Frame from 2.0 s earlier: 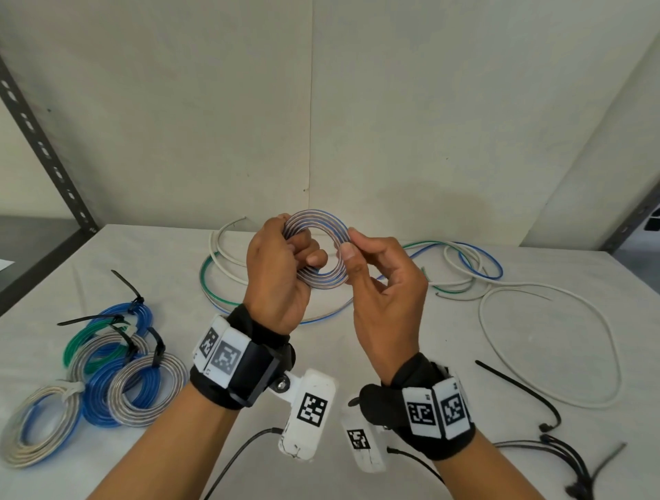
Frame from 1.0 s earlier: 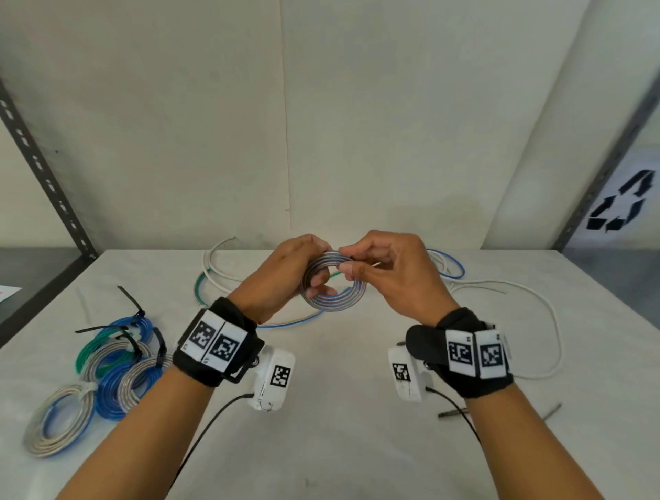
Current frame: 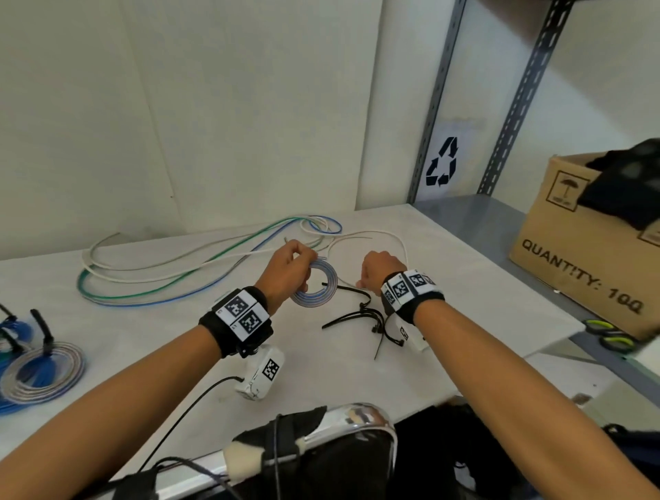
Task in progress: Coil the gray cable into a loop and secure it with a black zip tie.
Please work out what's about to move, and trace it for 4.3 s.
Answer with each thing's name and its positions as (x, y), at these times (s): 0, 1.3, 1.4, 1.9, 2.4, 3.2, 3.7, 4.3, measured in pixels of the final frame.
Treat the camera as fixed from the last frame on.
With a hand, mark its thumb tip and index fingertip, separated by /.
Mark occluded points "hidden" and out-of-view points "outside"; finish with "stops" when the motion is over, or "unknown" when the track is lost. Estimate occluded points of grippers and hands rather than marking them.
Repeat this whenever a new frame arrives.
gray and blue coiled cable: (313, 282) (269, 261) (271, 260) (252, 250) (224, 231) (201, 230) (203, 232) (218, 249)
black zip tie: (353, 290) (265, 216) (266, 214) (243, 222) (224, 208) (210, 217) (212, 221) (228, 223)
left hand: (311, 253)/(307, 259) (249, 235)/(253, 240) (249, 235)/(253, 240) (233, 225)/(247, 229) (203, 202)/(218, 207) (191, 207)/(205, 209) (199, 215)/(211, 217) (214, 227)/(221, 238)
right hand: (359, 287)/(368, 277) (271, 248)/(273, 245) (268, 247)/(270, 242) (246, 232)/(245, 229) (232, 204)/(232, 218) (217, 215)/(215, 228) (214, 213)/(213, 224) (228, 197)/(227, 205)

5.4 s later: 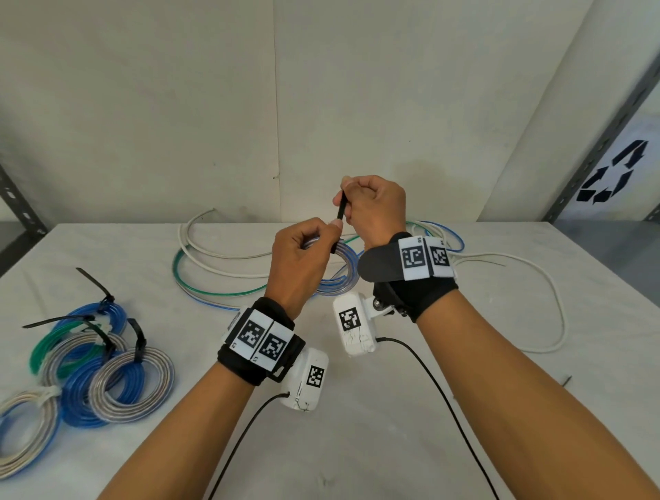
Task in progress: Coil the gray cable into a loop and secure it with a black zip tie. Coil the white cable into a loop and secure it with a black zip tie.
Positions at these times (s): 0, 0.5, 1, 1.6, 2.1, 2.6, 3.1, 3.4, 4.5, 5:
gray and blue coiled cable: (332, 268) (343, 264) (336, 240) (304, 237) (214, 266) (44, 374) (24, 429) (35, 454) (65, 431) (65, 431)
black zip tie: (339, 216) (355, 214) (339, 211) (303, 204) (172, 247) outside outside outside (35, 412) (35, 412)
white cable: (480, 255) (480, 255) (480, 255) (480, 255) (480, 255) (480, 255) (480, 255) (480, 255) (390, 260) (354, 243)
left hand: (336, 223)/(332, 253) (348, 239)/(353, 245) (321, 234)/(325, 224) (280, 230)/(288, 228) (195, 250)/(200, 248) (69, 334)/(83, 302) (26, 401)/(26, 384) (58, 420)/(68, 405) (291, 272)/(293, 253) (322, 247)/(313, 251)
right hand: (347, 182)/(341, 191) (366, 180)/(360, 189) (341, 236)/(339, 235) (327, 239)/(328, 226) (250, 255)/(254, 241) (104, 319)/(124, 313) (91, 379)/(101, 365) (87, 399)/(99, 380) (321, 290)/(319, 283) (374, 262)/(380, 255)

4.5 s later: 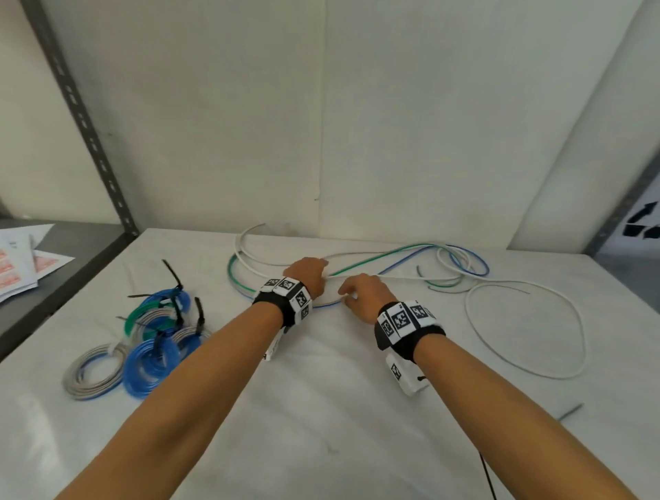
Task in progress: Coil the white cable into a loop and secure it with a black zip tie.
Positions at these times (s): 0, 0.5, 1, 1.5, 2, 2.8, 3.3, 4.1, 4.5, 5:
white cable: (412, 277) (381, 259) (398, 265) (418, 256) (424, 146) (406, 180) (422, 233) (410, 206) (411, 228) (406, 224)
green cable: (356, 265) (356, 265) (356, 265) (387, 257) (404, 254) (427, 257) (418, 255) (410, 245) (408, 255) (399, 250)
blue cable: (387, 269) (387, 269) (387, 269) (371, 284) (389, 275) (429, 253) (410, 263) stops
long gray cable: (345, 254) (345, 254) (345, 254) (353, 257) (289, 267) (296, 266) (305, 268) (299, 270) stops
left hand: (322, 280)/(325, 264) (349, 259)/(341, 262) (362, 253)/(342, 262) (361, 269)/(340, 283) (398, 231)/(371, 194) (405, 229)/(403, 234) (405, 245)/(402, 249) (377, 236)/(384, 239) (370, 235)/(376, 239) (361, 244)/(366, 250)
right hand: (346, 298)/(345, 292) (395, 277)/(402, 272) (437, 306)/(448, 288) (468, 256)/(469, 264) (459, 192)/(450, 218) (433, 246)/(456, 248) (446, 249)/(446, 258) (433, 269)/(444, 250) (415, 310)/(426, 322) (467, 250)/(475, 253)

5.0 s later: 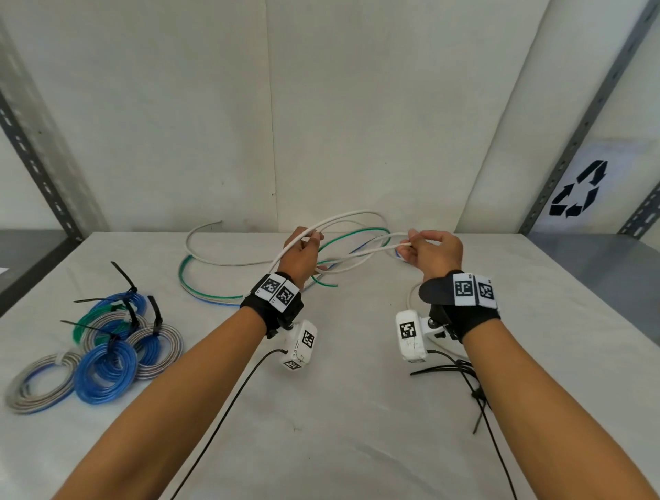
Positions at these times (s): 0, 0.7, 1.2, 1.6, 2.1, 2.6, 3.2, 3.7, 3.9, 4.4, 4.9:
white cable: (356, 212) (356, 200) (364, 192) (330, 266) (340, 178) (313, 203) (284, 190) (309, 209) (296, 203) (294, 201) (282, 240)
green cable: (345, 235) (296, 261) stops
blue cable: (359, 248) (311, 277) stops
long gray cable: (250, 264) (216, 255) stops
left hand: (315, 234)/(320, 239) (343, 215)/(350, 222) (294, 193)/(303, 190) (289, 173)/(295, 195) (323, 195)/(328, 228) (292, 200)/(281, 194) (245, 206)/(249, 215) (298, 196)/(302, 201) (309, 203)/(318, 225) (273, 222)/(284, 232) (269, 222)/(269, 223)
right hand: (412, 233)/(420, 236) (392, 238)/(413, 241) (422, 201)/(435, 222) (404, 241)/(400, 218) (363, 190)/(356, 184) (338, 205)/(324, 221) (321, 237)/(313, 216) (326, 206)/(317, 205) (318, 208)/(316, 197) (319, 219)/(306, 208) (298, 264)/(283, 264)

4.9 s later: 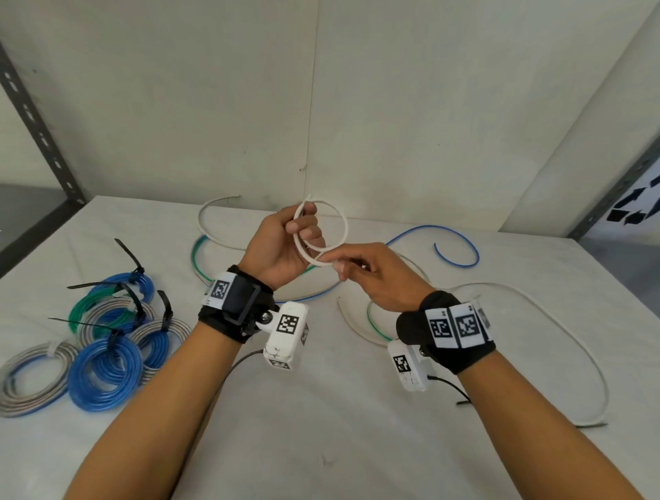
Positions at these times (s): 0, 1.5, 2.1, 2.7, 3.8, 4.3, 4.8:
white cable: (322, 232) (332, 215) (322, 224) (294, 212) (339, 222) (340, 225) (340, 229)
left hand: (306, 208)/(309, 211) (315, 214)/(321, 230) (308, 204)/(329, 218) (260, 183)/(270, 194) (316, 202)/(328, 222) (312, 198)/(325, 222) (308, 194)/(314, 228)
right hand: (338, 262)/(320, 260) (352, 211)/(338, 213) (326, 252)/(314, 228) (370, 253)/(387, 271) (397, 183)/(380, 195) (327, 247)/(335, 238) (359, 219)/(355, 203)

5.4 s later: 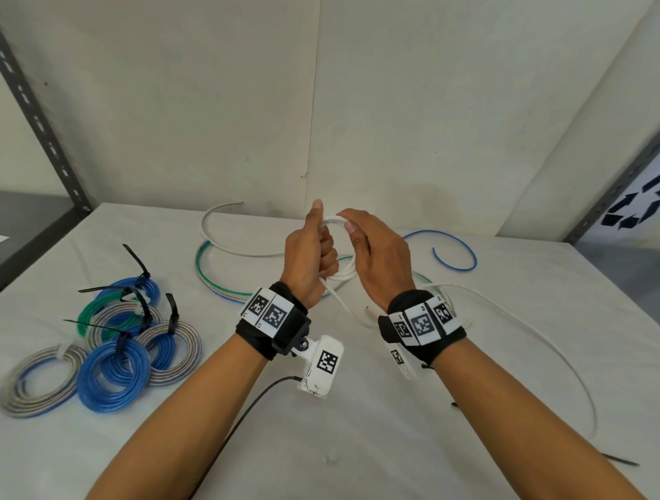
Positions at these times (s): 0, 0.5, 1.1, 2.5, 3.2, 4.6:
white cable: (337, 247) (281, 214) (339, 228) (334, 231) (281, 222) (321, 228)
left hand: (318, 203)/(318, 240) (241, 181)/(253, 212) (327, 218)/(339, 238) (300, 197)/(312, 223) (260, 183)/(255, 220) (294, 201)/(293, 222)
right hand: (355, 221)/(346, 211) (367, 253)/(384, 270) (355, 210)/(350, 220) (355, 221)/(358, 198) (352, 258)/(364, 272) (333, 259)/(344, 264)

